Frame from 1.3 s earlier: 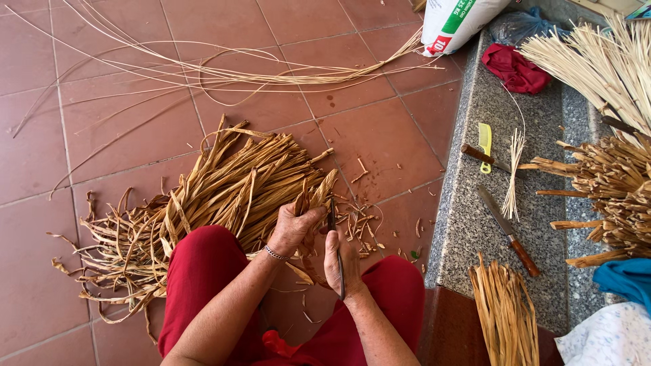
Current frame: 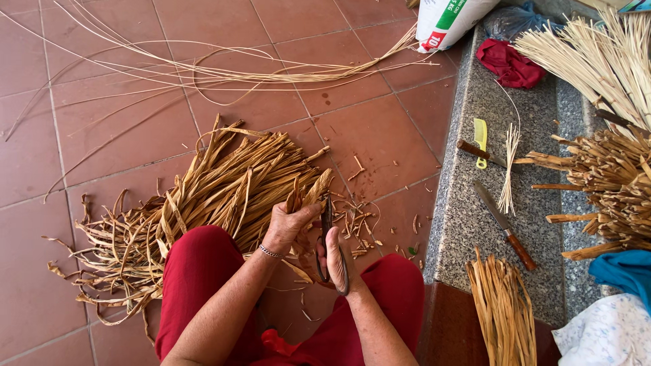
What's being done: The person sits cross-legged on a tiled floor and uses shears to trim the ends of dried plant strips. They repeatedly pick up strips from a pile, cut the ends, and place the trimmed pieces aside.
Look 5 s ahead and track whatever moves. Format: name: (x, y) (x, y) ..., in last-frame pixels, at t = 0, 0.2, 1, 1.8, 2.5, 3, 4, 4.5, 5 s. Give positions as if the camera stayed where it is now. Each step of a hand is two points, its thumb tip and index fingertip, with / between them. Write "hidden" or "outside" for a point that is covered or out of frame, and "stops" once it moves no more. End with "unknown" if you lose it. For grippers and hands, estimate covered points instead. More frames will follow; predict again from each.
black metal shears: (328, 232) (326, 232) (329, 233) (364, 223) (372, 225) (366, 223) (333, 233) (331, 234) (345, 230)
small bunch of dried brown plant strips: (307, 204) (304, 205) (311, 209) (326, 217) (328, 220) (327, 222) (303, 221) (306, 222) (309, 228)
left hand: (315, 208)/(318, 206) (315, 208)/(318, 204) (322, 213)/(323, 214) (328, 228)/(332, 230) (330, 227)/(332, 215) (326, 229)/(327, 219) (316, 213)/(319, 210) (319, 218)/(319, 219) (323, 221)/(325, 224)
right hand: (338, 227)/(323, 249) (335, 230)/(322, 252) (341, 228)/(326, 248) (342, 225)/(353, 209) (344, 222)/(363, 206) (338, 223)/(355, 207) (337, 226)/(325, 242) (332, 232)/(322, 236) (348, 224)/(333, 226)

